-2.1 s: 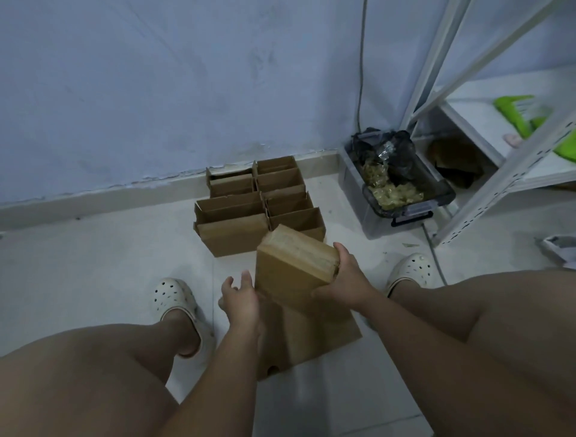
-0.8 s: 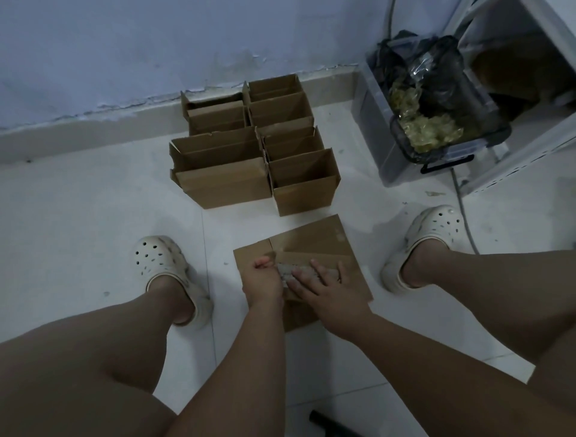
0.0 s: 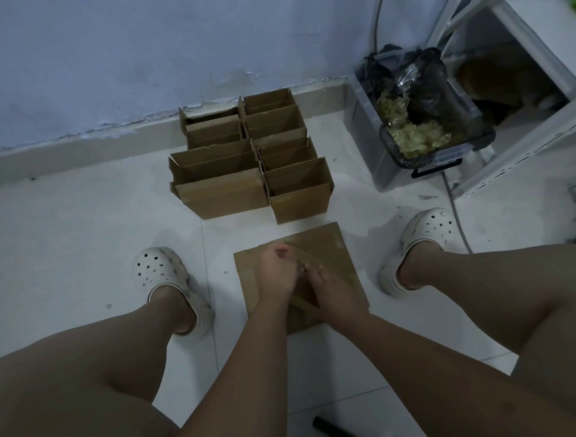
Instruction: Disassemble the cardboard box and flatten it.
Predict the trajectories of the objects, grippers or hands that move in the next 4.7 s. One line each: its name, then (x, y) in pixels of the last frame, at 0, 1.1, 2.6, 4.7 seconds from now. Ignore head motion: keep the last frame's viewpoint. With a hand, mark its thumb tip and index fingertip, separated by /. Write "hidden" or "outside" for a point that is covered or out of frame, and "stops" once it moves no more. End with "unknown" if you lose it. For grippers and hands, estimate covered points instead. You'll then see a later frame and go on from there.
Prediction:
small brown cardboard box with printed flaps: (304, 285) (297, 288) (298, 278) (293, 273)
strip of clear packing tape: (301, 268) (309, 266) (331, 292) (333, 269)
left hand: (287, 250)/(293, 249) (322, 242)/(319, 244) (310, 301)/(312, 274) (307, 293)/(308, 271)
right hand: (311, 293)/(304, 263) (316, 287)/(311, 261) (340, 293)/(336, 298) (348, 274)/(332, 264)

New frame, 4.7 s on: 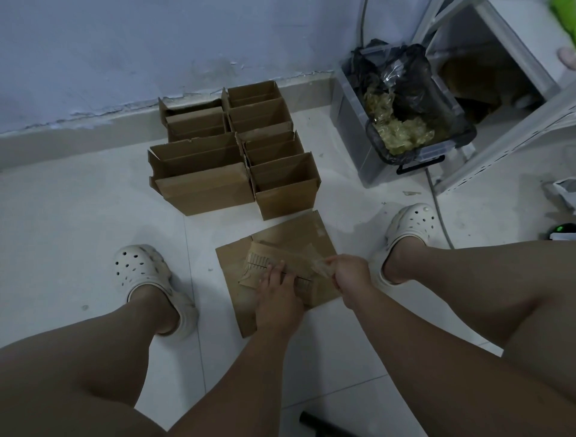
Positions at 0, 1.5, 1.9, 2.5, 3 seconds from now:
small brown cardboard box with printed flaps: (280, 269) (273, 264) (272, 260) stops
strip of clear packing tape: (320, 265) (320, 279) (304, 273) (303, 272) (307, 254)
left hand: (293, 290)/(294, 267) (323, 270)/(322, 262) (290, 263)/(301, 275) (305, 260)/(303, 258) (309, 246)/(313, 244)
right hand: (335, 270)/(319, 260) (315, 270)/(312, 274) (300, 279)/(296, 274) (301, 251)/(290, 258) (308, 231)/(299, 243)

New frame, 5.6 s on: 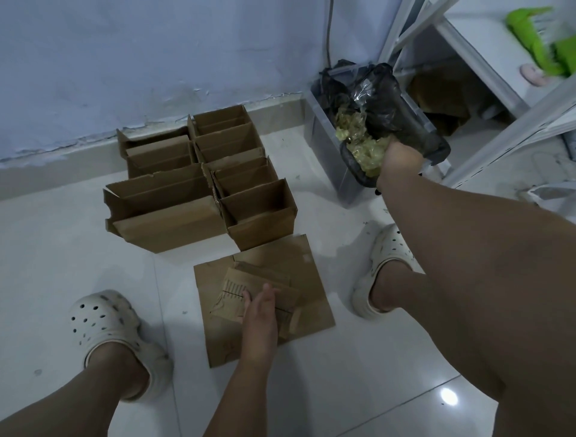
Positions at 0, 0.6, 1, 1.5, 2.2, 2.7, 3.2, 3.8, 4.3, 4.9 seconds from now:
small brown cardboard box with printed flaps: (256, 295) (252, 299) (248, 302) (250, 306) (251, 310) (259, 327) (290, 321) (267, 337) (275, 324) (251, 320)
left hand: (267, 280)/(282, 286) (244, 307)/(223, 292) (252, 297)/(203, 303) (257, 307)/(207, 312) (231, 321)/(227, 318) (232, 316)/(228, 302) (254, 318)/(253, 305) (236, 329)/(180, 299) (211, 314)/(224, 297) (225, 312)/(227, 304)
right hand: (382, 142)/(385, 145) (263, 304)/(285, 275) (278, 310)/(287, 276) (278, 315)/(282, 283) (271, 331)/(283, 280) (298, 287)/(295, 285) (304, 300)/(326, 297) (310, 326)/(300, 294) (316, 315)/(307, 304) (271, 346)/(282, 294)

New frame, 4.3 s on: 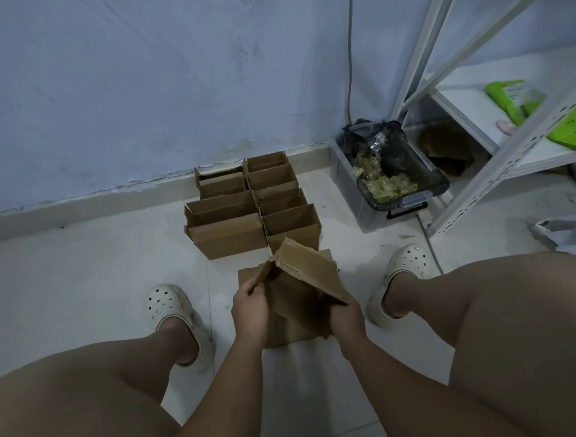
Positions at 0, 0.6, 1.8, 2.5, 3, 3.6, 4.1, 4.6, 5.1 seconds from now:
small brown cardboard box with printed flaps: (301, 287) (284, 281) (287, 293) (287, 295) (288, 289) (275, 267) stops
small brown cardboard box with taped bottom: (292, 225) (292, 225) (292, 225) (292, 225) (303, 223) (319, 240) (317, 265) (307, 269) (311, 290)
left hand: (256, 285)/(264, 277) (265, 284)/(266, 284) (258, 319)/(251, 312) (293, 319)/(291, 316) (293, 301)/(299, 298) (270, 242)/(291, 250) (295, 265)/(296, 261) (301, 281)/(287, 264) (286, 294)/(281, 305)
right hand: (332, 299)/(325, 293) (297, 316)/(306, 281) (318, 303)/(312, 284) (292, 256)/(291, 257) (311, 238)/(311, 233) (345, 208)/(357, 222) (350, 225)/(342, 243) (311, 276)/(318, 257) (317, 287)/(337, 274)

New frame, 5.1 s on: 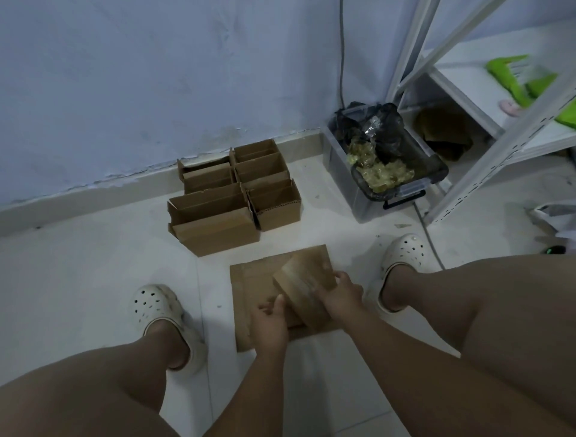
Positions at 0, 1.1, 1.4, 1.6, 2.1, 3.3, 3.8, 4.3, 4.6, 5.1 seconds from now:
small brown cardboard box with taped bottom: (305, 290) (293, 277) (298, 287) stops
left hand: (279, 294)/(274, 306) (278, 261)/(263, 269) (273, 276)/(275, 288) (275, 285)/(275, 295) (278, 282)/(275, 297) (276, 278)/(266, 290) (279, 276)/(266, 293) (275, 281)/(275, 294) (276, 280)/(272, 294) (275, 280)/(268, 301)
right hand: (312, 285)/(333, 270) (311, 272)/(319, 256) (322, 284)/(325, 263) (323, 290)/(324, 273) (321, 288)/(323, 280) (321, 285)/(325, 269) (312, 279)/(320, 283) stops

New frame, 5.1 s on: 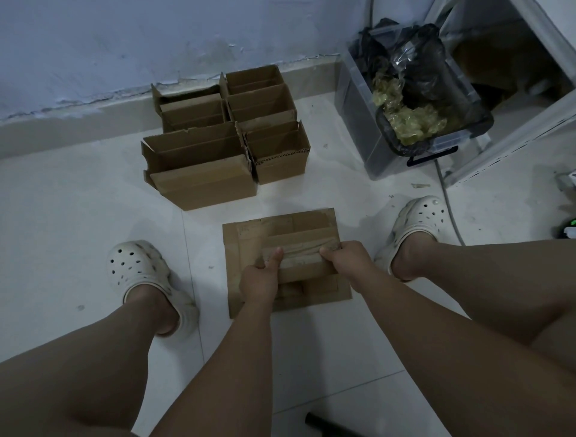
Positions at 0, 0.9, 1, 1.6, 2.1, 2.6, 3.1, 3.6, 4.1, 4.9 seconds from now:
left hand: (277, 246)/(267, 266) (279, 246)/(269, 270) (279, 247)/(274, 271) (271, 247)/(276, 265) (264, 274)/(271, 275) (265, 270)/(272, 272) (265, 270)/(272, 276) (277, 268)/(280, 277) (268, 269)/(281, 272) (268, 275)/(273, 275)

